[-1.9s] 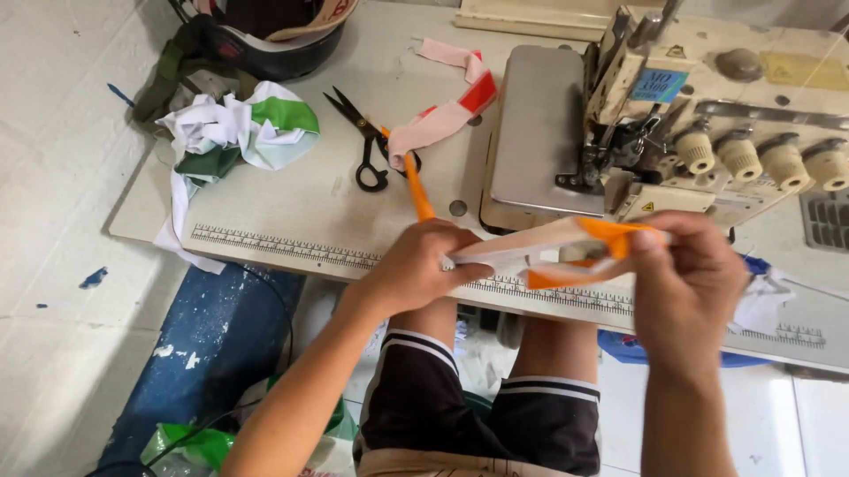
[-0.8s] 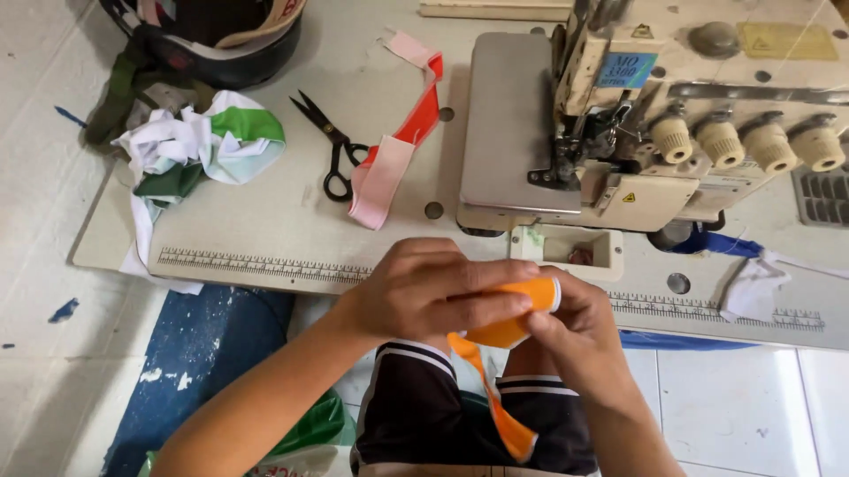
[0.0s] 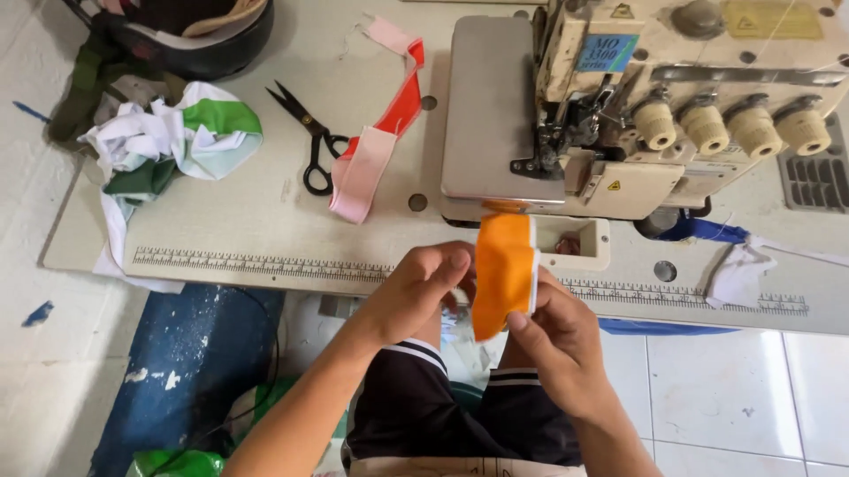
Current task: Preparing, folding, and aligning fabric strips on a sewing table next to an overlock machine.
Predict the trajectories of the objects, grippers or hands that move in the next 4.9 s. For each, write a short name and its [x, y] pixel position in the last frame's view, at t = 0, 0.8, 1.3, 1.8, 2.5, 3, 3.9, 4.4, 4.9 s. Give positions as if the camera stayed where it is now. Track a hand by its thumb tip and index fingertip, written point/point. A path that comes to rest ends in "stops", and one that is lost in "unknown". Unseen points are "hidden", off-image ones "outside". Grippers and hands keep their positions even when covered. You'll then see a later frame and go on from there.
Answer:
orange fabric strip: [504, 276] [510, 265] [524, 262] [523, 260] [525, 263] [528, 272] [530, 254] [527, 241] [525, 226]
left hand: [469, 254]/[493, 276] [530, 175]/[545, 160] [558, 184]/[535, 174] [536, 169]/[530, 163] [539, 170]/[532, 162] [535, 167]/[534, 156] [532, 132]/[534, 121] [522, 104]/[528, 92] [515, 70]/[523, 60]
right hand: [514, 310]/[517, 324] [513, 307]/[507, 327] [515, 325]/[505, 324] [525, 317]/[516, 321] [528, 329]/[519, 325] [519, 338]/[516, 357] [520, 324]/[503, 335] [511, 326]/[494, 341] [509, 325]/[496, 337]

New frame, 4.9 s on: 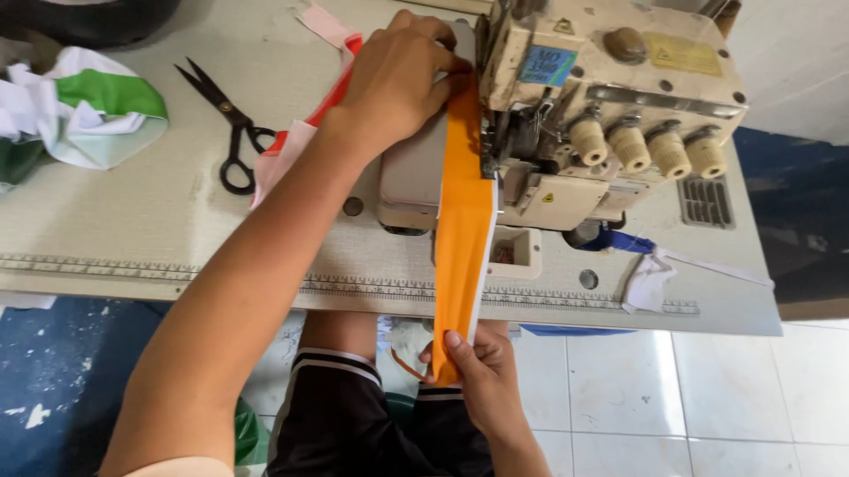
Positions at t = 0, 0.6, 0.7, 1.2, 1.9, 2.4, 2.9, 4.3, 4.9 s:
orange fabric strip: [464, 236] [469, 220] [470, 220] [462, 224] [473, 214] [473, 208] [473, 193] [473, 196] [474, 202]
left hand: [456, 78]/[463, 69] [460, 40]/[464, 40] [459, 40]/[464, 44] [430, 210]/[438, 204] [474, 193]/[471, 175] [476, 173]/[473, 150] [481, 140]/[473, 123] [454, 54]/[463, 35] [477, 170]/[472, 109]
right hand: [447, 337]/[435, 350] [458, 334]/[439, 346] [458, 334]/[440, 341] [422, 382]/[415, 389] [464, 299]/[452, 302] [461, 304]/[450, 314] [463, 297]/[450, 303] [470, 306]/[459, 303] [464, 326]/[456, 329]

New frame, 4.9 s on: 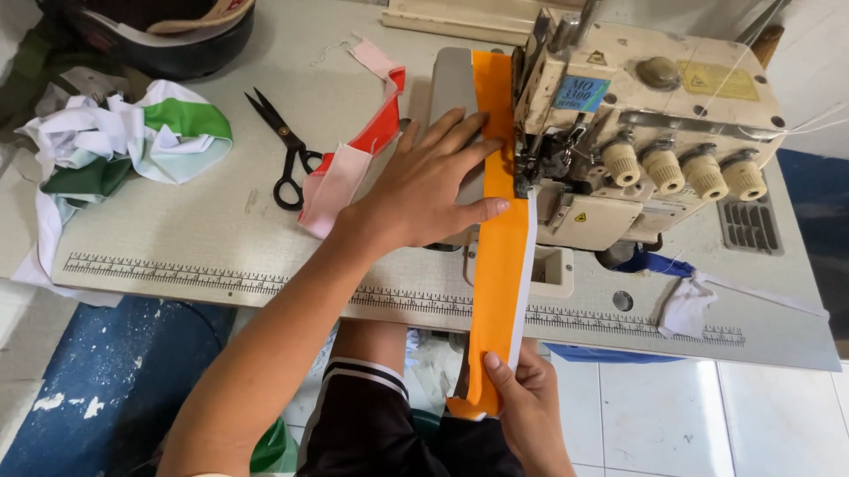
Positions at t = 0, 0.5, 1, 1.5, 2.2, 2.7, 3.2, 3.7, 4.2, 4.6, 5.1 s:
orange fabric strip: [503, 232] [506, 228] [508, 226] [508, 224] [507, 220] [508, 221] [503, 221] [503, 217] [508, 214] [515, 211] [510, 202]
left hand: [507, 203]/[502, 143] [508, 197]/[501, 135] [507, 167]/[502, 109] [500, 137]/[499, 83] [498, 101]/[496, 55] [500, 74]/[490, 63] [486, 96]/[493, 69] [499, 231]/[502, 208] [514, 223]/[508, 192] [524, 223]/[506, 175] [517, 227]/[509, 139]
right hand: [490, 355]/[482, 357] [491, 353]/[481, 355] [493, 350]/[481, 350] [493, 350]/[489, 364] [499, 342]/[491, 351] [496, 340]/[487, 342] [491, 334]/[485, 346] [494, 331]/[485, 342] [495, 326]/[479, 345] [502, 316]/[484, 332] [505, 309]/[487, 324]

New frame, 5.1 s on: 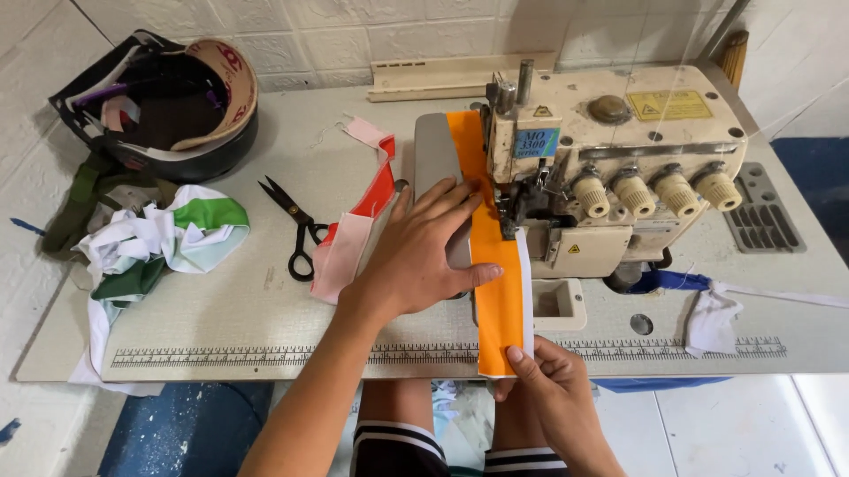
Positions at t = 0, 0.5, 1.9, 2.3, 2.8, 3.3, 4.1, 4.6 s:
orange fabric strip: [495, 246] [489, 237] [476, 202] [474, 204] [474, 194] [473, 192] [472, 185] [470, 171]
left hand: [502, 270]/[483, 190] [497, 250]/[479, 182] [489, 216]/[457, 138] [481, 208]/[466, 168] [488, 254]/[489, 235] [486, 251]/[487, 230] [483, 234]/[480, 208] [486, 224]/[481, 203]
right hand: [510, 349]/[497, 366] [510, 341]/[495, 350] [517, 304]/[496, 310] [527, 313]/[509, 311] [519, 316]/[506, 312] stops

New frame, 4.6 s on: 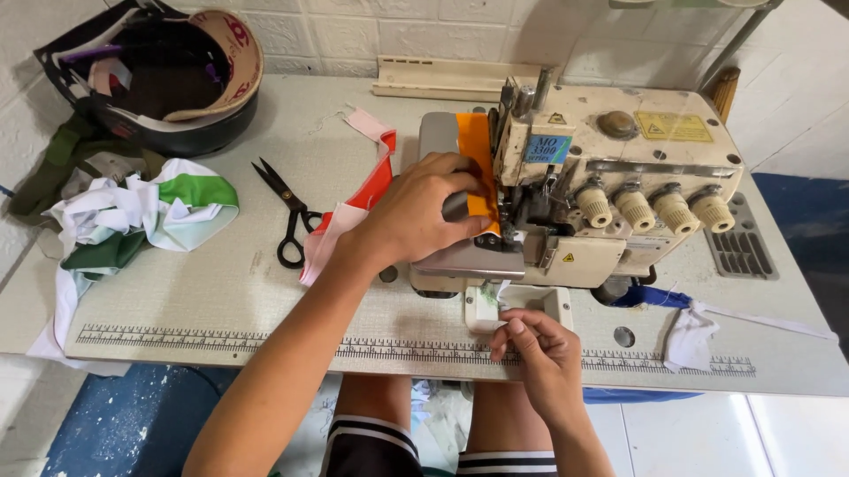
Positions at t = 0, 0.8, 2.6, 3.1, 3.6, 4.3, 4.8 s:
orange fabric strip: [480, 172] [465, 162] [461, 346] [460, 327] [457, 329] [496, 342] [496, 325]
left hand: [492, 226]/[487, 206] [463, 196]/[461, 159] unknown
right hand: [512, 323]/[499, 320] [513, 324]/[500, 321] [535, 324]/[527, 335] [538, 317]/[531, 329] [536, 323]/[525, 324] [523, 362]/[506, 350] [486, 380]/[465, 371]

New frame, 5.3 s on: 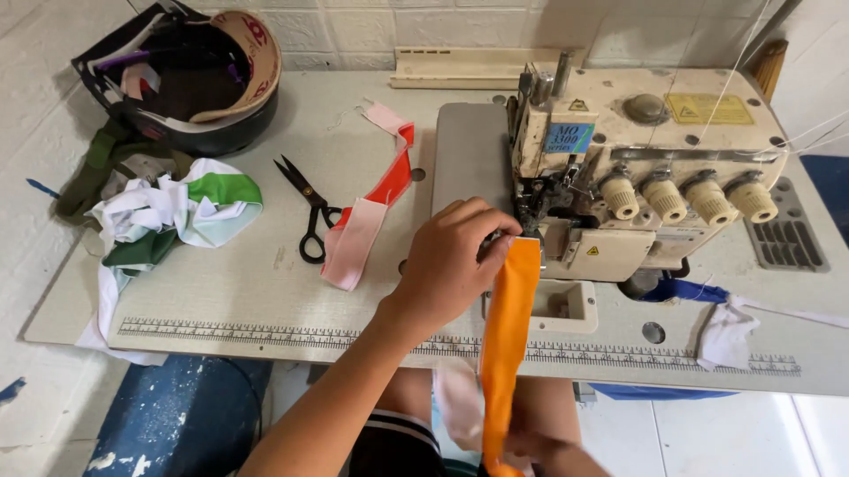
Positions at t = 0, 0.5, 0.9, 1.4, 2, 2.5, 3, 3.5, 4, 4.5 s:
orange fabric strip: [504, 344] [523, 304] [523, 301] [518, 303] [519, 305] [522, 308] [519, 313] [518, 314] [518, 306] [519, 298]
left hand: [510, 237]/[514, 234] [509, 227]/[512, 221] [507, 221]/[509, 213] [504, 219]/[510, 212] [509, 220]/[509, 212] [512, 217]/[510, 210] [513, 265]/[510, 253] [512, 260]/[505, 235] [512, 248]/[505, 222] [512, 242]/[509, 206]
right hand: [525, 463]/[513, 437] [510, 326]/[496, 345] [523, 326]/[504, 341] [516, 329]/[499, 346] [519, 341]/[496, 362] [524, 351]/[500, 372] [517, 357]/[486, 383] [522, 366]/[493, 390] stops

